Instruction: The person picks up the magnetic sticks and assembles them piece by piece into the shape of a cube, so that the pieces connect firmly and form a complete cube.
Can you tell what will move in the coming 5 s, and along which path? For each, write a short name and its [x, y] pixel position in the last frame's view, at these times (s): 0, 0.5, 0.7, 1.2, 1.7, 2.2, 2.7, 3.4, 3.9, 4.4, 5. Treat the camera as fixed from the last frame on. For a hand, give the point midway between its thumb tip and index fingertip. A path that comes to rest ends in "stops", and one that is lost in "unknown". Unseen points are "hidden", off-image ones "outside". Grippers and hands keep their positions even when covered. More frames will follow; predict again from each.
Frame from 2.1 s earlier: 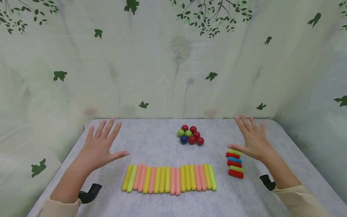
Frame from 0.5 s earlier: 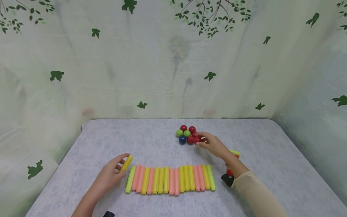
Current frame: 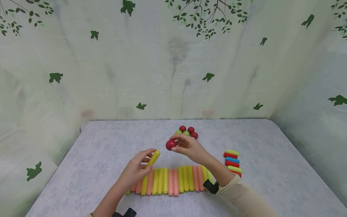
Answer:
long yellow magnetic stick: [152, 160] [158, 161] [155, 161] [153, 160] [156, 161] [157, 164] [155, 168] [150, 170] stops
red magnetic ball: [171, 145] [164, 147] [158, 145] [152, 143] [155, 145] [157, 148] [155, 150] [147, 148] [147, 148] [145, 148] [144, 147]
long light green magnetic stick: [210, 176] [210, 176] [210, 176] [212, 176] [190, 149] [175, 146] [173, 148] [165, 142] [165, 142] [163, 141] [161, 141]
red magnetic ball: [190, 141] [190, 141] [190, 141] [190, 141] [190, 141] hidden hidden [190, 142] [185, 135] [180, 136] [179, 135]
left hand: [149, 157] [155, 156] [151, 154] [147, 151] [149, 153] [152, 154] [159, 149] [151, 145] [151, 145] [149, 145] [148, 144]
right hand: [167, 144] [172, 145] [188, 152] [201, 173] [183, 150] [169, 147] [168, 148] [182, 144] [180, 135] [188, 144] [196, 171]

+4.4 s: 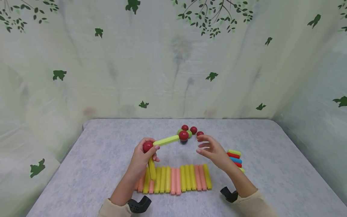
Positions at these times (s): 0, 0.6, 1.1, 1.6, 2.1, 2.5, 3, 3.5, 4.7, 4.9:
long yellow magnetic stick: [152, 169] [152, 168] [152, 169] [157, 164] [165, 152] [168, 151] [168, 151] [168, 149] [164, 147] [165, 147]
red magnetic ball: [148, 146] [147, 146] [148, 146] [149, 146] [149, 142] [153, 152] stops
long light green magnetic stick: [166, 140] [165, 140] [167, 140] [166, 137] [161, 132] [158, 140] [156, 142] [154, 145] [150, 140] [150, 141]
red magnetic ball: [184, 136] [182, 134] [184, 135] [183, 129] [173, 121] [162, 128] [158, 131] [156, 130] [147, 124] [147, 125]
long yellow magnetic stick: [208, 177] [209, 176] [195, 157] [191, 142] [185, 129] [176, 132] [173, 133] [172, 130] [161, 120] [160, 121]
blue magnetic ball: [184, 142] [184, 142] [184, 142] [184, 142] [184, 142] [184, 142] [184, 142] [184, 142] [175, 117] [172, 118]
left hand: [152, 144] [151, 143] [153, 144] [153, 142] [152, 140] [153, 146] [157, 132] [159, 131] [150, 122] [149, 123]
right hand: [191, 143] [199, 170] [189, 151] [182, 138] [176, 129] [170, 132] [166, 133] unknown

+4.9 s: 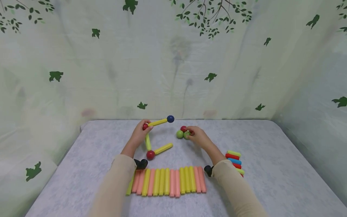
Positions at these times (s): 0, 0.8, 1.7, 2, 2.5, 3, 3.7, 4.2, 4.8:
long yellow magnetic stick: [164, 149] [164, 151] [167, 150] [167, 150] [164, 154] [163, 154] [163, 154] [160, 158] [160, 158]
red magnetic ball: [150, 155] [151, 157] hidden hidden [150, 158] [148, 158] [148, 158] [145, 160] [144, 160]
red magnetic ball: [145, 127] [146, 132] stops
long yellow magnetic stick: [158, 122] [159, 130] [160, 131] [160, 131] [160, 131] [160, 131] [160, 131] [159, 133] [159, 134]
blue magnetic ball: [170, 119] [170, 126] [172, 128] [172, 128] [172, 128] [172, 128] [172, 128] [172, 131] [172, 133]
green magnetic ball: [187, 135] [188, 136] [179, 145] [179, 145] [178, 150] [177, 151] [177, 151] [175, 157] [175, 156]
long pink magnetic stick: [202, 180] [202, 180] [202, 180] [202, 180] [202, 180] [202, 180] [180, 137] [174, 143] [174, 143]
left hand: [147, 124] [148, 130] [159, 153] [157, 150] [147, 144] [146, 144] [145, 145] [144, 146] [143, 147]
right hand: [180, 133] [181, 136] [174, 144] [173, 145] [176, 148] [192, 171] [175, 131] [170, 133] [168, 134]

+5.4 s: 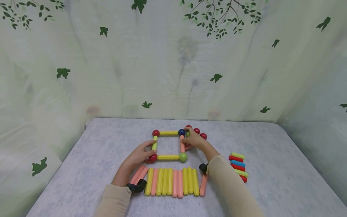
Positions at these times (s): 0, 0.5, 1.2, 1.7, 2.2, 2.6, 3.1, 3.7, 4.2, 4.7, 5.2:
long light green magnetic stick: [127, 177] [127, 177] [127, 177] [123, 179] [125, 163] [136, 150] [153, 137] [172, 139] [164, 136] [169, 140] [171, 139]
short red magnetic stick: [243, 179] [243, 179] [243, 179] [235, 176] [232, 175] [201, 153] [184, 150] stops
green magnetic ball: [188, 134] [192, 134] [195, 134] stops
left hand: [152, 146] [155, 146] [129, 157] [125, 170] [123, 154] [129, 145] [145, 133] [164, 133] [160, 133] [163, 137] [164, 131]
right hand: [177, 135] [181, 137] [200, 144] [225, 172] [224, 176] [193, 151] [176, 147] stops

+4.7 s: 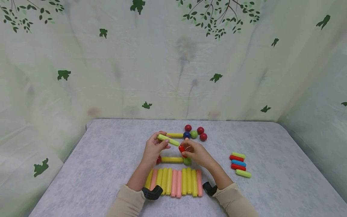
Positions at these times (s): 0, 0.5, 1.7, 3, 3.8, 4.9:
long pink magnetic stick: [136, 177] [136, 177] hidden hidden [133, 175] [159, 149]
red magnetic ball: [203, 137] [203, 137] [203, 137] [203, 137] [205, 138] [174, 134]
left hand: [163, 137] [164, 132] [157, 141] [157, 144] [134, 164] [154, 144]
right hand: [176, 149] [174, 148] [168, 144] [179, 139] [198, 137] [170, 133]

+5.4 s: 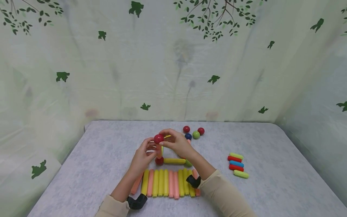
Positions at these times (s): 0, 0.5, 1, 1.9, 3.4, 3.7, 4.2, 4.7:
long pink magnetic stick: [196, 183] [196, 183] [196, 182] [181, 142] [174, 139] stops
red magnetic ball: [201, 131] [201, 131] [201, 131] [201, 131] [201, 131] [201, 131] [201, 128] [192, 138]
left hand: [153, 144] [156, 139] [155, 139] [155, 139] [162, 140] stops
right hand: [155, 138] [172, 145] [187, 174] [174, 143] [192, 125] [195, 130] [196, 127] [188, 136]

